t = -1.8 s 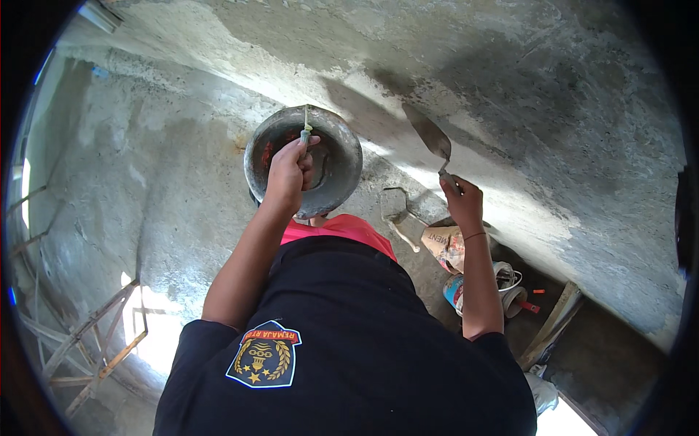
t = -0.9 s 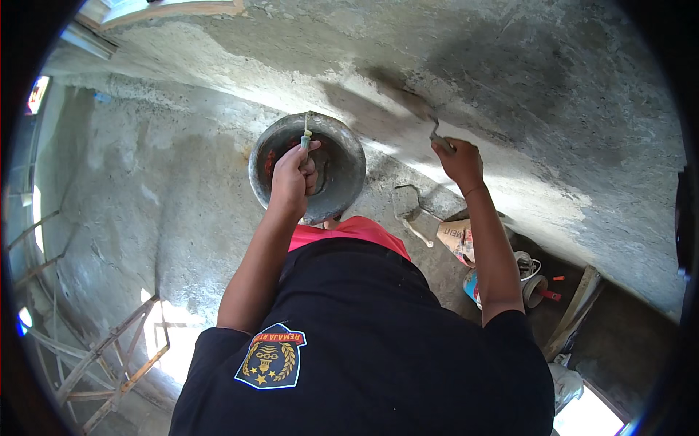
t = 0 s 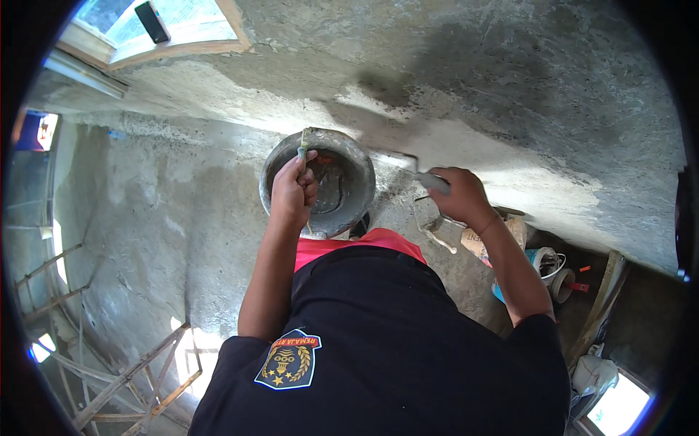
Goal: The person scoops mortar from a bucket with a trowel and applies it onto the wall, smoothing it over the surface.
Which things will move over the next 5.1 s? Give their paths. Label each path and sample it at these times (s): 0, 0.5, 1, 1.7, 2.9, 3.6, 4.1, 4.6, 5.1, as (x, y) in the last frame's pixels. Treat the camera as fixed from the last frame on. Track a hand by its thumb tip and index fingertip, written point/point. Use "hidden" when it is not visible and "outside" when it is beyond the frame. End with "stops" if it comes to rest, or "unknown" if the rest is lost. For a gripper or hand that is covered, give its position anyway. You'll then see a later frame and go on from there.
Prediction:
grey mortar bucket: (319, 183) (271, 161) (237, 164) (200, 150) (203, 148) (226, 144) (277, 133) (284, 137) hidden
steel pointed trowel: (404, 163) (304, 158) (272, 180) (240, 137) (267, 127) (320, 166) (378, 149) (396, 123) (401, 120)
left hand: (297, 157)/(313, 153) (259, 126)/(279, 125) (228, 135)/(249, 135) (215, 151)/(233, 137) (197, 122)/(209, 109) (198, 111)/(212, 100) (243, 107)/(257, 98) (257, 114)/(270, 105) unknown
right hand: (431, 188)/(432, 176) (329, 152)/(331, 149) (289, 173)/(292, 170) (259, 151)/(269, 146) (287, 169)/(295, 151) (347, 199)/(355, 181) (390, 185)/(398, 172) (409, 161)/(417, 152) (413, 151)/(419, 148)

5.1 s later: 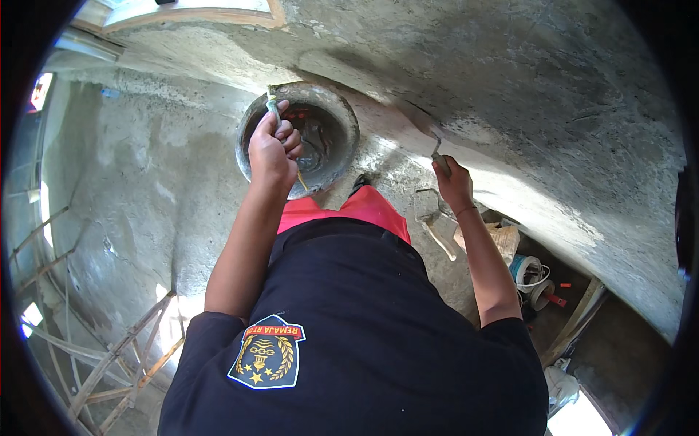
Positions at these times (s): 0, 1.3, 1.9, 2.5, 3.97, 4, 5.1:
grey mortar bucket: hidden (295, 155) (300, 159) (293, 160) (291, 165) (291, 165) (286, 169)

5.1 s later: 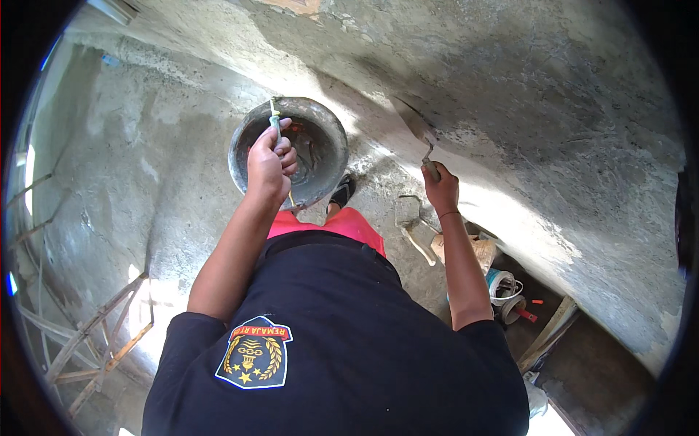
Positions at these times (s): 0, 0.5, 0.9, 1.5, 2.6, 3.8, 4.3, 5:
grey mortar bucket: (289, 154) (275, 147) (259, 139) (280, 129) (273, 131) (296, 119) (303, 102) (267, 86)
steel pointed trowel: (419, 129) (420, 135) (348, 152) (325, 151) (306, 128) (329, 165) (299, 91) (252, 91)
left hand: (273, 126)/(289, 120) (255, 109)/(274, 104) (260, 95)/(280, 92) (289, 89)/(300, 85) (208, 95)/(213, 97) (244, 121)/(245, 99) (240, 102)/(248, 78) (192, 95)/(200, 69)
right hand: (424, 168)/(429, 165) (436, 176)/(438, 165) (387, 189)/(388, 170) (354, 191)/(364, 171) (312, 171)/(312, 156) (357, 215)/(359, 197) (324, 146)/(323, 120) (311, 143)/(298, 99)

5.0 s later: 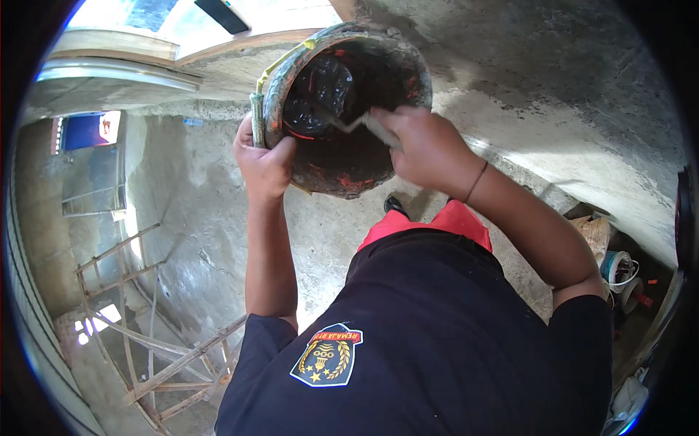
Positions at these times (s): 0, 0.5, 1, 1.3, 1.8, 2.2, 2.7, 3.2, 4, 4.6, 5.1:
grey mortar bucket: (347, 111) (358, 121) (405, 121) (420, 124) (420, 123) (418, 119) (415, 119) (405, 123) (367, 125) stops
steel pointed trowel: (336, 119) (351, 92) (403, 128) (424, 122) (425, 116) (421, 106) (421, 112) (426, 134) (397, 134) (381, 114) (366, 145)
left hand: (286, 133)/(284, 112) (302, 140)/(300, 120) (338, 127)/(339, 104) (353, 123)/(354, 101) (351, 122)/(352, 98) (347, 120)/(347, 97) (344, 123)/(344, 99) (336, 131)/(333, 110) (306, 147)/(300, 129) (309, 144)/(304, 123) (305, 141)/(301, 121)
right hand: (402, 151)/(379, 115) (407, 156)/(397, 122) (438, 173)/(428, 154) (456, 170)/(448, 147) (457, 166)/(446, 141) (458, 158)/(447, 129) (462, 162)/(451, 137) (469, 179)/(457, 154) (438, 171)/(426, 147) (424, 162)/(412, 141) (424, 173)/(407, 156)

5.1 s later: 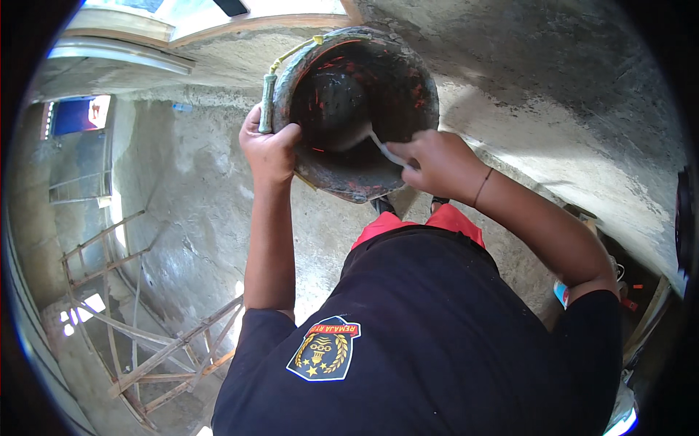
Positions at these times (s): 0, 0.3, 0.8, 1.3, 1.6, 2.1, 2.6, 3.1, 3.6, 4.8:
grey mortar bucket: (356, 113) (361, 119) (361, 116) (360, 114) (365, 115) (368, 113) (374, 123) (368, 117) (362, 113) (362, 138)
steel pointed trowel: (356, 133) (344, 120) (350, 107) (370, 130) (369, 110) (356, 104) (370, 109) (387, 133) (387, 129) (383, 157)
left hand: (294, 126)/(291, 105) (297, 128)/(295, 105) (296, 125)/(293, 103) (294, 126)/(289, 107) (300, 123)/(297, 101) (301, 120)/(298, 93) (309, 129)/(307, 105) (305, 123)/(304, 99) (303, 123)/(299, 101) (315, 138)/(314, 116)
right hand: (413, 163)/(397, 145) (415, 152)/(394, 135) (417, 143)/(399, 123) (426, 161)/(410, 143) (425, 155)/(407, 133) (423, 149)/(406, 126) (432, 145)/(420, 125) (438, 161)/(427, 144) (425, 162)/(420, 144) (439, 158)/(423, 145)

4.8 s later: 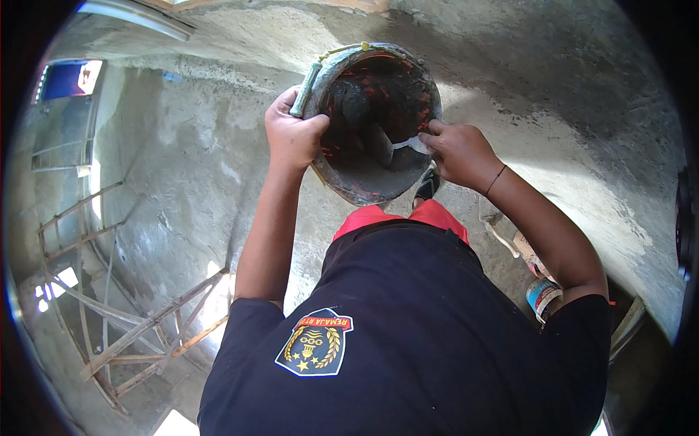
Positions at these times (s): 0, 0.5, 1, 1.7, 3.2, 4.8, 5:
grey mortar bucket: (371, 123) (372, 117) (378, 112) (399, 126) (419, 133) (385, 139) (388, 140)
steel pointed trowel: (384, 146) (394, 146) (438, 154) (449, 165) (503, 118) (502, 122) (507, 116)
left hand: (323, 116)/(325, 93) (319, 117)/(315, 95) (318, 116)/(313, 97) (349, 124)/(344, 110) (377, 136)/(370, 121) (340, 148)/(332, 140) (343, 149)/(335, 141)
right hand: (442, 154)/(427, 139) (448, 182)/(442, 157) (478, 197)/(480, 176) (483, 196)/(489, 179) (519, 159)/(519, 154) (519, 175)/(522, 161) (518, 163)/(520, 152)

